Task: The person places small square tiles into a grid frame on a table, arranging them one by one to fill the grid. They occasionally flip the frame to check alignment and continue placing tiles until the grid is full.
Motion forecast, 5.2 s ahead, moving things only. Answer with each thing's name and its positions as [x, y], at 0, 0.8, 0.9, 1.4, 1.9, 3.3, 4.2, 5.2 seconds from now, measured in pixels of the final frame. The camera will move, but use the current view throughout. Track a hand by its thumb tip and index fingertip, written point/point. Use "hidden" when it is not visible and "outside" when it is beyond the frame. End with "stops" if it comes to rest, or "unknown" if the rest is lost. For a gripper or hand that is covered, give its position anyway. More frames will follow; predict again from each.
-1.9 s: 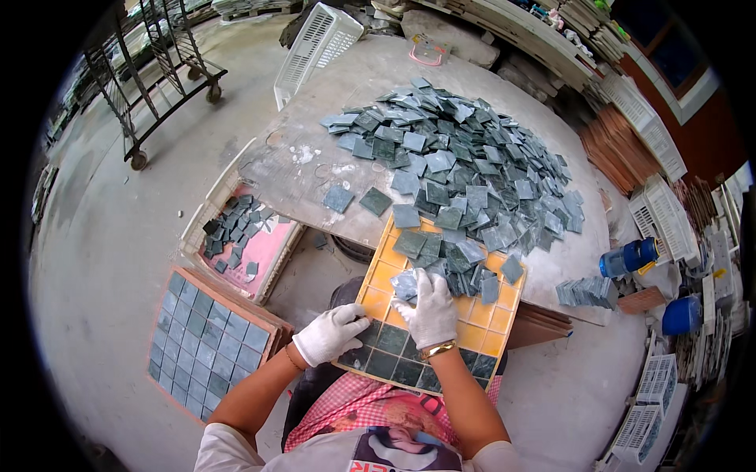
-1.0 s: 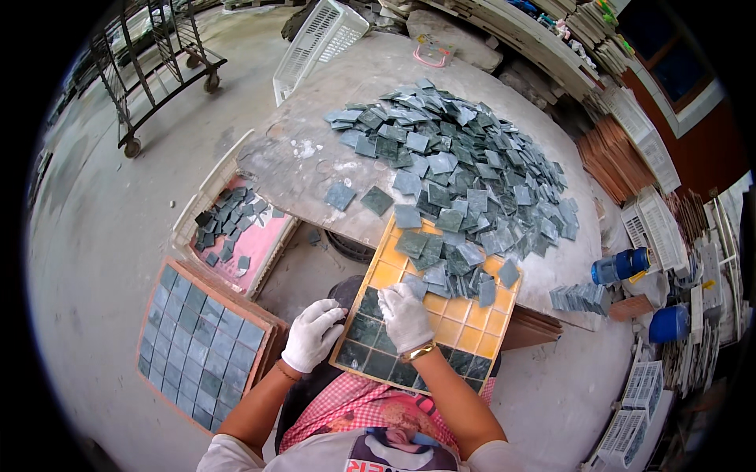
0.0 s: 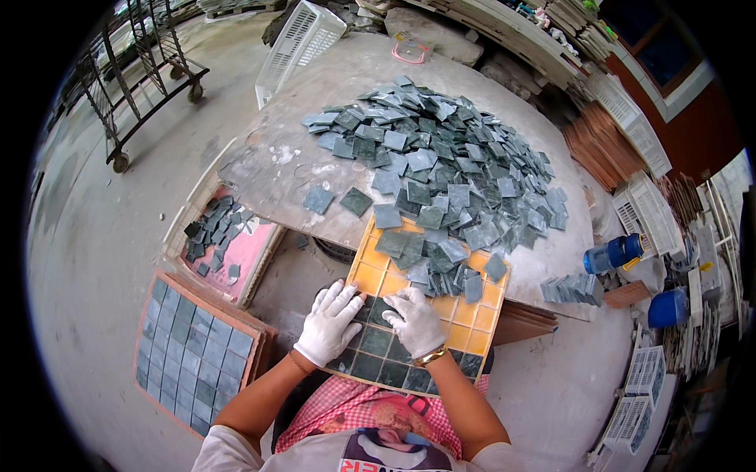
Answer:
dark green square tile: hidden [384, 256] [382, 287] [404, 320] [411, 325] hidden [409, 324] [409, 324]
dark green square tile: hidden [411, 237] [421, 238] [439, 323] [428, 327] [433, 331] stops
dark green square tile: hidden hidden hidden hidden hidden [445, 319] [453, 336] [456, 337]
dark green square tile: hidden hidden hidden hidden hidden hidden [449, 277] [477, 315]
left hand: [356, 327]/[360, 295] [380, 271]/[380, 236] [386, 308]/[377, 269] [397, 337]/[402, 305] [401, 340]/[412, 319] [436, 309]/[436, 307] [439, 348]/[448, 325] [435, 301]/[457, 283]
right hand: [387, 314]/[388, 297] [405, 255]/[425, 229] [409, 255]/[433, 228] [428, 341]/[447, 310] [420, 341]/[429, 318] [467, 347]/[471, 333] [445, 293]/[456, 260] [475, 330]/[485, 303]

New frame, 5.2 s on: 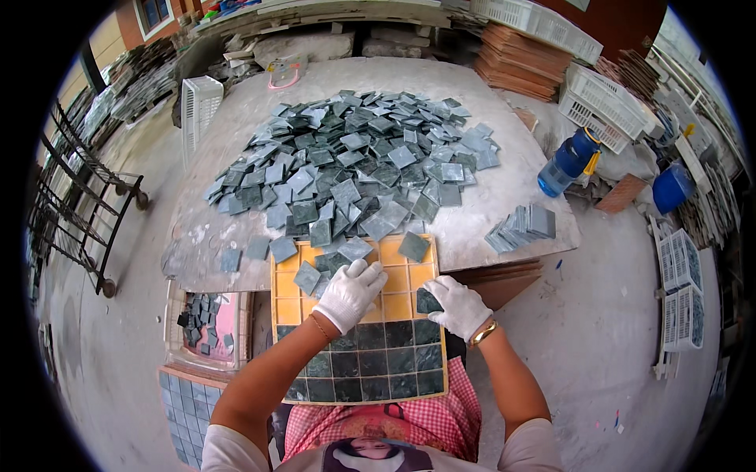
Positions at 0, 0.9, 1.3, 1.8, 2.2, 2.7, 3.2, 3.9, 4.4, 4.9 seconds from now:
dark green square tile: [429, 300] [442, 293] [398, 308] [398, 308] [398, 308] [398, 308] [398, 308] hidden hidden hidden
dark green square tile: hidden [405, 308] [348, 342] [245, 350] [239, 352] [239, 354] [218, 343] hidden hidden hidden
dark green square tile: [413, 247] [413, 247] [413, 247] [419, 254] [434, 299] [440, 296] [430, 304] hidden hidden [426, 306]
dark green square tile: hidden hidden hidden hidden hidden hidden hidden [370, 284] [384, 306] [366, 310]
left hand: [372, 305]/[384, 279] [402, 325]/[399, 299] [341, 333]/[349, 321] [237, 354]/[235, 334] [231, 357]/[230, 341] [233, 357]/[231, 343] [209, 347]/[212, 341] [364, 283]/[350, 257] [340, 295]/[331, 263] [319, 327]/[306, 289]
right hand: [431, 316]/[430, 285] [443, 307]/[447, 273] [395, 296]/[401, 258] [417, 271]/[426, 238] [441, 314]/[437, 285] [440, 312]/[442, 280] [436, 311]/[438, 285] [377, 298]/[381, 269] [393, 324]/[389, 290] [379, 326]/[377, 298]

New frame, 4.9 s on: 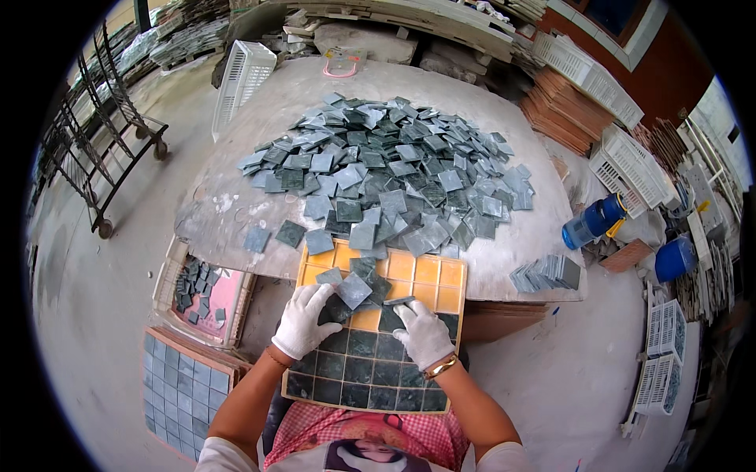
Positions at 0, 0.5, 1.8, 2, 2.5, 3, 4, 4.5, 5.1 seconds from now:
dark green square tile: hidden [341, 277] [340, 311] stops
dark green square tile: [399, 301] [392, 261] [368, 315] stops
dark green square tile: hidden hidden [372, 269] [372, 269] [369, 269] [378, 280] [320, 300] [320, 305] [312, 307]
dark green square tile: hidden hidden hidden hidden hidden hidden hidden [338, 256] [326, 275]
dark green square tile: hidden hidden hidden hidden hidden hidden hidden [341, 265] [360, 278]
left hand: [336, 327]/[333, 287] [347, 290]/[343, 248] [336, 322]/[337, 296] [334, 332]/[336, 319] [335, 331]/[335, 313] [349, 332]/[345, 298] [306, 341]/[300, 321] [322, 312]/[318, 287] [326, 290]/[326, 255]
right hand: [394, 337]/[398, 310] [381, 271]/[391, 239] [372, 320]/[374, 300] [376, 315]/[381, 294] [377, 286]/[376, 251] [376, 299]/[389, 267] [333, 297]/[328, 279] [342, 270]/[351, 248] [368, 296]/[370, 261]

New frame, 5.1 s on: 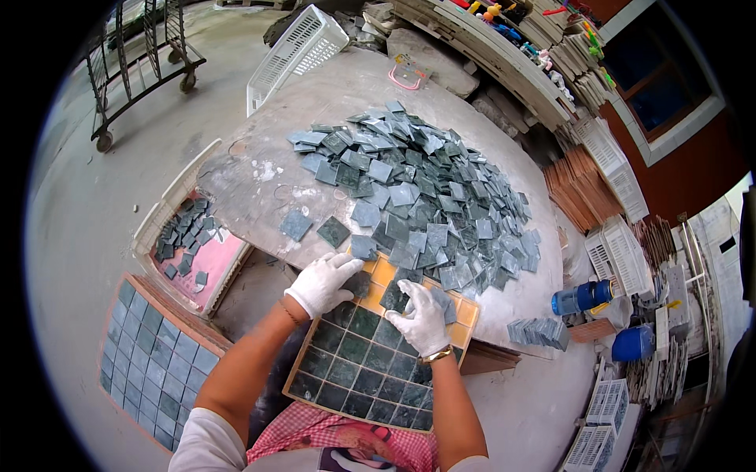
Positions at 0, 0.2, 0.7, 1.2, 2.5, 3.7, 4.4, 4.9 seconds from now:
dark green square tile: [396, 297] [378, 305] [376, 297] stops
dark green square tile: hidden [409, 282] [402, 283] [401, 310] stops
dark green square tile: hidden hidden hidden [437, 301] [417, 313] [422, 319] stops
left hand: [348, 296]/[360, 263] [339, 297]/[354, 268] [343, 301]/[355, 280] [353, 321]/[353, 291] [390, 375]/[400, 342] [395, 367]/[406, 332] [420, 385]/[437, 353] [400, 384]/[413, 354]
right hand: [390, 314]/[402, 282] [369, 319]/[381, 294] [389, 298]/[400, 282] [396, 325]/[409, 299] [418, 309]/[416, 298] [435, 316]/[435, 307] [455, 292]/[464, 280] [480, 275]/[476, 266]

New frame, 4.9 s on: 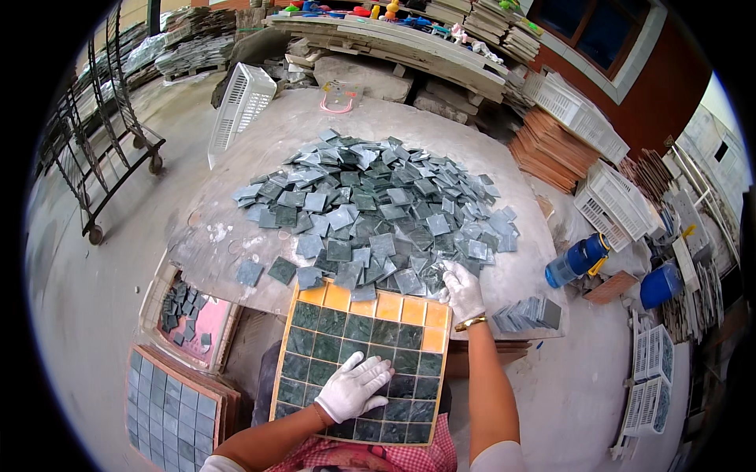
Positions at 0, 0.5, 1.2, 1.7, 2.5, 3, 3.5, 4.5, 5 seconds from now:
dark green square tile: hidden hidden [424, 288] [434, 328] [433, 341] stops
dark green square tile: hidden hidden hidden hidden hidden hidden hidden [354, 272] [359, 313]
left hand: [386, 400]/[391, 368] [221, 307]/[225, 301] [356, 306]/[355, 266] [363, 316]/[362, 282] [390, 332]/[394, 307] [344, 354]/[348, 337] [356, 353]/[358, 337] [363, 289]/[358, 263] [366, 332]/[361, 303]
right hand: [444, 272]/[440, 264] [411, 294]/[414, 281] [432, 294]/[432, 283] [430, 336]/[432, 317] [441, 331]/[448, 315] [421, 329]/[436, 301] [423, 307]/[451, 284] [422, 312]/[420, 298] [399, 296]/[409, 268]

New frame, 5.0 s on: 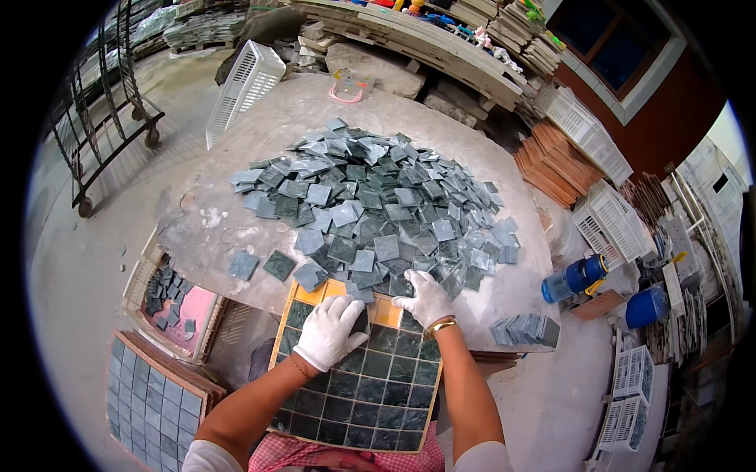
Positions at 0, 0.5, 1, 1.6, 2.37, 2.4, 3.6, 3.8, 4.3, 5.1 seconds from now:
dark green square tile: [402, 286] [400, 299] [385, 309] [369, 310] [356, 308] [354, 308] [363, 305] stops
dark green square tile: [359, 319] [347, 311] [345, 311] [345, 304] hidden hidden [336, 298] stops
dark green square tile: hidden hidden hidden [314, 273] [314, 273] [314, 273] [314, 270] [307, 270] [302, 284] [304, 284]
left hand: [362, 336]/[360, 306] [349, 326]/[345, 298] [347, 326]/[345, 298] [349, 319]/[347, 296] [338, 314]/[340, 306] [338, 313]/[340, 305] [318, 294]/[315, 282] [307, 283]/[297, 261] [296, 279]/[300, 268] [313, 325]/[300, 294]
right hand: [396, 299]/[408, 271] [405, 297]/[406, 284] [382, 317]/[387, 295] [379, 327]/[380, 311] [368, 302]/[381, 280] [363, 307]/[378, 280] [372, 343]/[379, 325] [363, 339]/[370, 324] stops

